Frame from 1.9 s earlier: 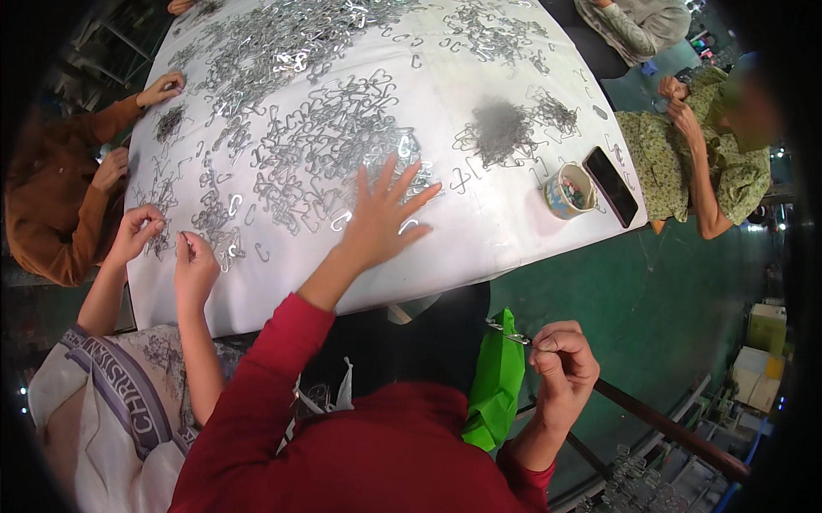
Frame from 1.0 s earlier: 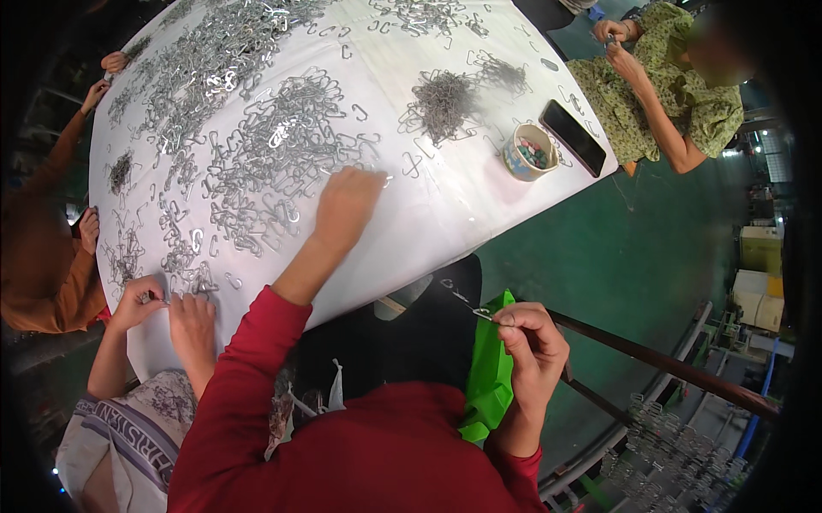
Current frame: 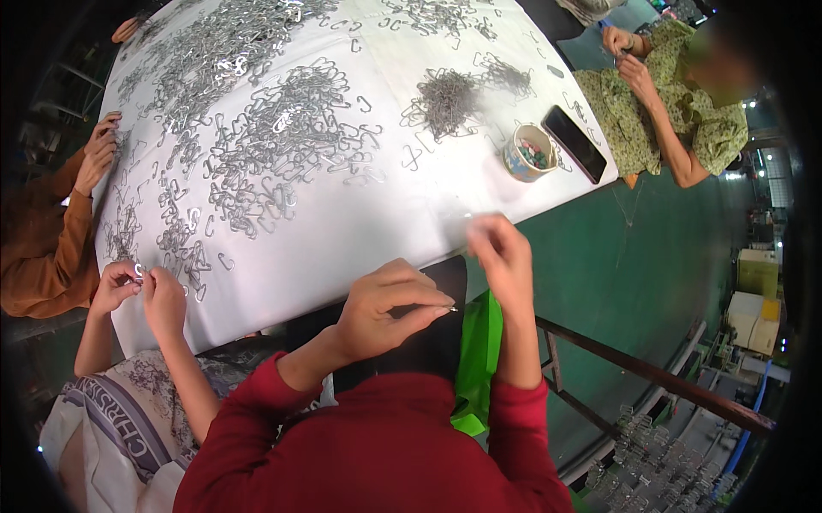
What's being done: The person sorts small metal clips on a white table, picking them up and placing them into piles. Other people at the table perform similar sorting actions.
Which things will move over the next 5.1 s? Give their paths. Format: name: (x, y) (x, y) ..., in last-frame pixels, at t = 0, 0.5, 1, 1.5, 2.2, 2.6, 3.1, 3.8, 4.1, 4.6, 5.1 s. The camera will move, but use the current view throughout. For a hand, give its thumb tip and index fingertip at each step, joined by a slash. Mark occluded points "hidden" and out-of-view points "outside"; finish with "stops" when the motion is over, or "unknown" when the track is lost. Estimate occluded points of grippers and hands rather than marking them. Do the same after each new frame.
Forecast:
chain of linked metal clips: (452, 309) (439, 300) (446, 296) (454, 300) (431, 294) (423, 293) (417, 293) (438, 292) (450, 285) (437, 292) (428, 301)
flat silver hook clip: hidden hidden hidden hidden hidden (340, 225) (339, 219) (448, 262) (450, 283) hidden hidden
left hand: (436, 311)/(445, 304) (424, 304)/(431, 297) (428, 298)/(437, 293) (432, 297)/(438, 287) (353, 188)/(354, 174) (335, 219)/(346, 204) (330, 220)/(330, 212) (436, 268)/(439, 260) (434, 290)/(440, 280) (426, 300)/(430, 292) (417, 304)/(421, 296)
right hand: (467, 234)/(468, 230) (428, 144)/(434, 142) (471, 307)/(471, 302) (467, 305)/(472, 300) (452, 302)/(458, 298) (440, 302)/(448, 296) (434, 300)/(440, 295) (442, 298)/(448, 293) (436, 295)/(443, 286) (433, 177)/(439, 174) (453, 159)/(460, 158)

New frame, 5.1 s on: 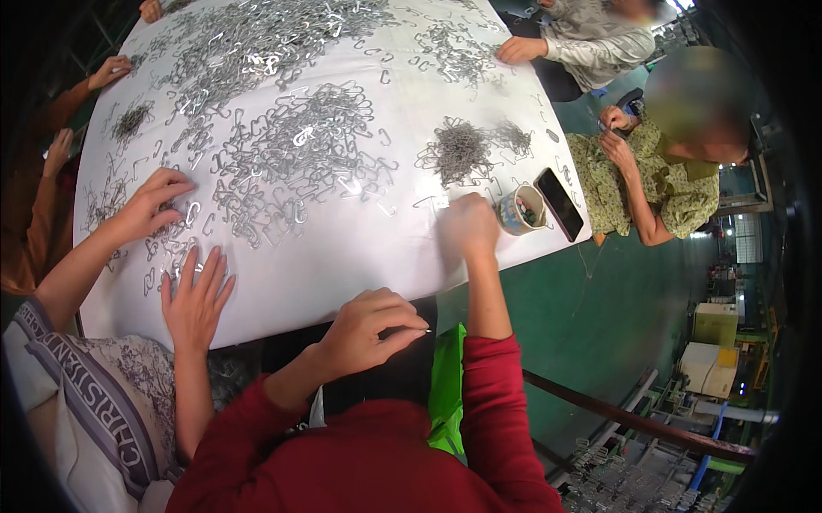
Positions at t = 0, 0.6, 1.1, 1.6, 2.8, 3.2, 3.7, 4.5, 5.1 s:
chain of linked metal clips: (426, 331) (430, 332) (435, 332) (443, 329) (421, 324) (435, 311) (416, 320) (405, 319) (409, 320)
flat silver hook clip: hidden hidden hidden hidden (428, 288) (437, 309) hidden hidden hidden
thin wire clip: (425, 201) (427, 210) (454, 317) (451, 326) hidden hidden hidden hidden hidden
thin wire clip: hidden hidden hidden hidden hidden hidden hidden (395, 204) (396, 221)
left hand: (415, 333)/(421, 326) (420, 337)/(423, 331) (425, 338)/(426, 332) (427, 335)/(430, 329) (422, 288)/(428, 277) (425, 312)/(429, 305) (410, 322)/(408, 317) (399, 321)/(398, 316) (404, 322)/(403, 316)
right hand: (451, 204)/(457, 204) (432, 216)/(433, 212) (457, 323)/(457, 318) (449, 333)/(454, 330) (429, 333)/(438, 328) (419, 323)/(429, 316) (445, 197)/(436, 181) (437, 187)/(426, 177) (404, 215)/(404, 212)

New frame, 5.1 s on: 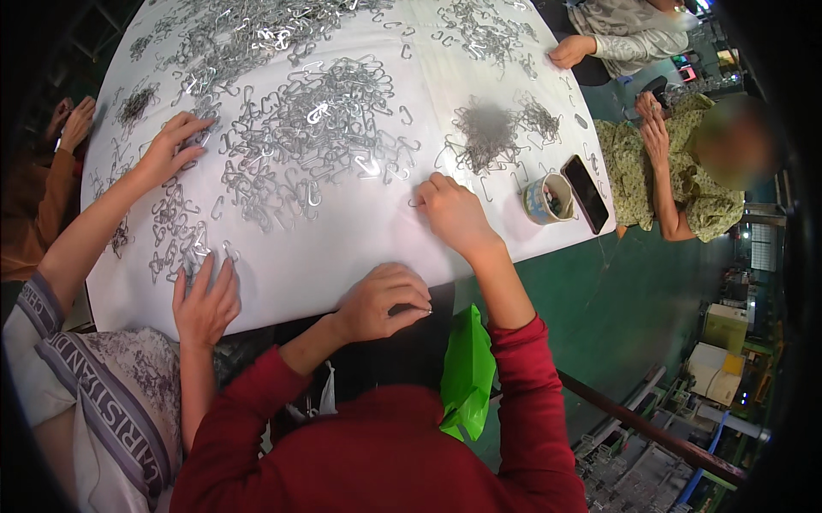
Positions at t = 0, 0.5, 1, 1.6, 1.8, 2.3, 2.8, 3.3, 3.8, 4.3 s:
chain of linked metal clips: (428, 312) (424, 309) (426, 307) (427, 306) (429, 306) (418, 308) (422, 312) (433, 307) (443, 313) (447, 307)
thin wire clip: (417, 204) (422, 226) (425, 249) (434, 305) (434, 305) hidden hidden hidden hidden hidden
left hand: (422, 314)/(422, 308) (418, 311)/(420, 308) (417, 311)/(419, 306) (417, 308)/(417, 304) (417, 310)/(419, 303) (403, 171)/(383, 153) (424, 237)/(433, 220) (437, 312)/(442, 302) (435, 315)/(440, 307) (430, 312)/(441, 306)
right hand: (426, 199)/(426, 196) (441, 230)/(444, 222) (431, 261)/(433, 254) (436, 309)/(439, 309) (433, 309)/(439, 306) (428, 318)/(434, 315) (427, 320)/(433, 314) (424, 319)/(430, 309) (460, 153)/(465, 152) (466, 186)/(464, 190)

